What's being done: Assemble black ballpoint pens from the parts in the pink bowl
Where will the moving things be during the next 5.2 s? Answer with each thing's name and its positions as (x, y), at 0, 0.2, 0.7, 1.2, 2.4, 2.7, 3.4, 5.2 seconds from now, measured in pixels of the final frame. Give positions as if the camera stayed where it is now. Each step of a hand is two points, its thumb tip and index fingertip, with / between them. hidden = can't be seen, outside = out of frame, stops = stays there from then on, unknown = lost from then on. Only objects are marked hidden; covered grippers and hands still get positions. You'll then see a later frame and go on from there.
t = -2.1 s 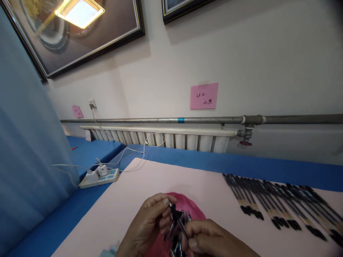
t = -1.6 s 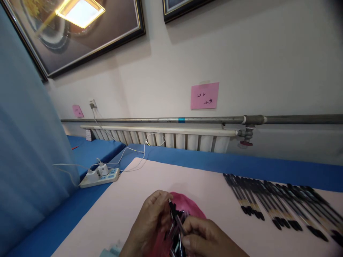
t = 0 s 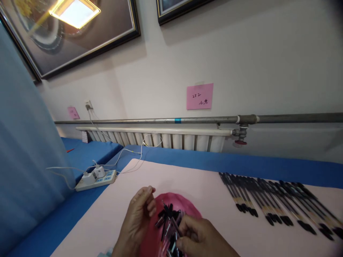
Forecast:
black pen with clear barrel: (176, 226) (180, 217) (177, 221) (186, 218) (192, 221) hidden hidden hidden
left hand: (151, 186)/(153, 190) (150, 185)/(147, 195) (174, 204)/(175, 211) (153, 190)/(150, 201) (154, 193)/(150, 205) (169, 206)/(170, 216) (174, 208)/(174, 217) (165, 192)/(163, 203)
right hand: (182, 245)/(185, 240) (184, 233)/(188, 233) (183, 238)/(185, 235) (187, 225)/(191, 230) (191, 231)/(185, 221) (199, 210)/(197, 213) (235, 203)/(228, 205) unknown

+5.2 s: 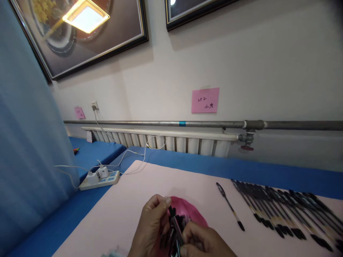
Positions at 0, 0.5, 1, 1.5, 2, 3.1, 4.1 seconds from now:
black pen with clear barrel: (177, 227) (177, 226) (177, 228) (178, 224) (182, 226) (190, 225) (176, 212)
left hand: (170, 196)/(167, 207) (168, 195)/(167, 206) (166, 195)/(168, 204) (166, 194)/(171, 199) (150, 187)/(145, 197) (163, 200)/(161, 209) (173, 199)/(175, 204)

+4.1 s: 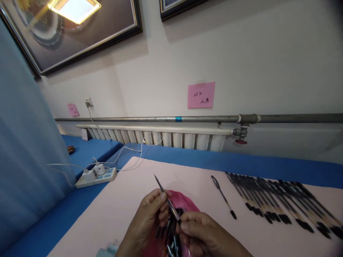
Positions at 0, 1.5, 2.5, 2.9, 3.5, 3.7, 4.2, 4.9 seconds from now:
black pen with clear barrel: (223, 196) (223, 196) (223, 196) (223, 196) (189, 200) (173, 216) (183, 217) (174, 219)
black pen with clear barrel: (171, 205) (181, 223) (187, 219) hidden hidden hidden hidden hidden
black ink refill: hidden (162, 196) (133, 197) hidden hidden hidden hidden hidden
left hand: (168, 193)/(171, 198) (162, 189)/(164, 195) (130, 177)/(131, 179) (165, 197)/(165, 202) (166, 190)/(170, 195) (165, 190)/(171, 194) (161, 195)/(159, 201) (164, 191)/(167, 196)
right hand: (179, 223)/(183, 230) (182, 236)/(177, 233) (196, 229)/(194, 236) (195, 214)/(194, 219) (201, 214)/(196, 214) (184, 238)/(183, 240) (188, 225)/(191, 233) (178, 237)/(183, 239)

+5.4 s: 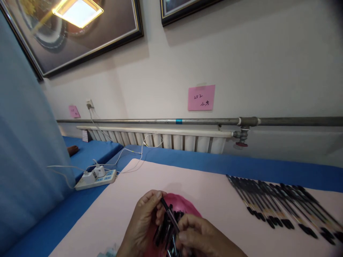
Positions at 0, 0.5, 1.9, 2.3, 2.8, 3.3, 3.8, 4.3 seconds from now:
black pen with clear barrel: (175, 222) (176, 224) (182, 231) (178, 221) (183, 212) (178, 221) (184, 215) (192, 204)
black ink refill: hidden hidden (164, 208) hidden hidden hidden (152, 229) hidden
left hand: (162, 191)/(166, 197) (162, 191)/(166, 196) (160, 188)/(157, 204) (160, 189)/(160, 201) (167, 203)/(167, 205) (169, 194)/(168, 205) (163, 199)/(160, 208) (191, 224)/(182, 228)
right hand: (179, 233)/(180, 237) (180, 223)/(175, 236) (183, 226)/(187, 229) (180, 228)/(183, 226) (183, 215)/(186, 217) (178, 219)/(179, 231) (184, 217)/(186, 229) (189, 204)/(192, 214)

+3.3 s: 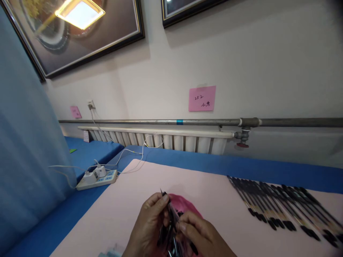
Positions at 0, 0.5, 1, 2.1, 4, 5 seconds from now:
black pen with clear barrel: (178, 221) (184, 215) (193, 205) (193, 213) hidden hidden
black pen with clear barrel: hidden hidden hidden hidden (263, 231) outside
left hand: (170, 194)/(169, 206) (164, 200)/(160, 209) (192, 224)/(183, 229) (187, 224)/(186, 235) unknown
right hand: (179, 220)/(180, 232) (184, 218)/(187, 230) (189, 205)/(193, 215) (191, 214)/(194, 218) outside outside

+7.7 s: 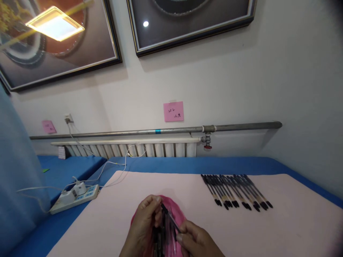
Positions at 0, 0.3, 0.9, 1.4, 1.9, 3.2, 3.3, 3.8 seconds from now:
black pen with clear barrel: (177, 228) (181, 223) (175, 227) (191, 213) (182, 232) (166, 213) stops
black ink refill: hidden hidden (155, 209) (145, 206) hidden hidden hidden hidden
left hand: (160, 196)/(157, 206) (163, 206)/(152, 215) (152, 194)/(147, 204) (140, 191)/(132, 204) (154, 195)/(149, 208) (169, 200)/(163, 213) (165, 199)/(160, 212) (167, 199)/(163, 210)
right hand: (177, 234)/(182, 240) (179, 227)/(185, 235) (180, 231)/(181, 242) (195, 215)/(191, 221) (184, 233)/(183, 227) (177, 222)/(174, 240) (177, 224)/(172, 241) (174, 227)/(176, 235)

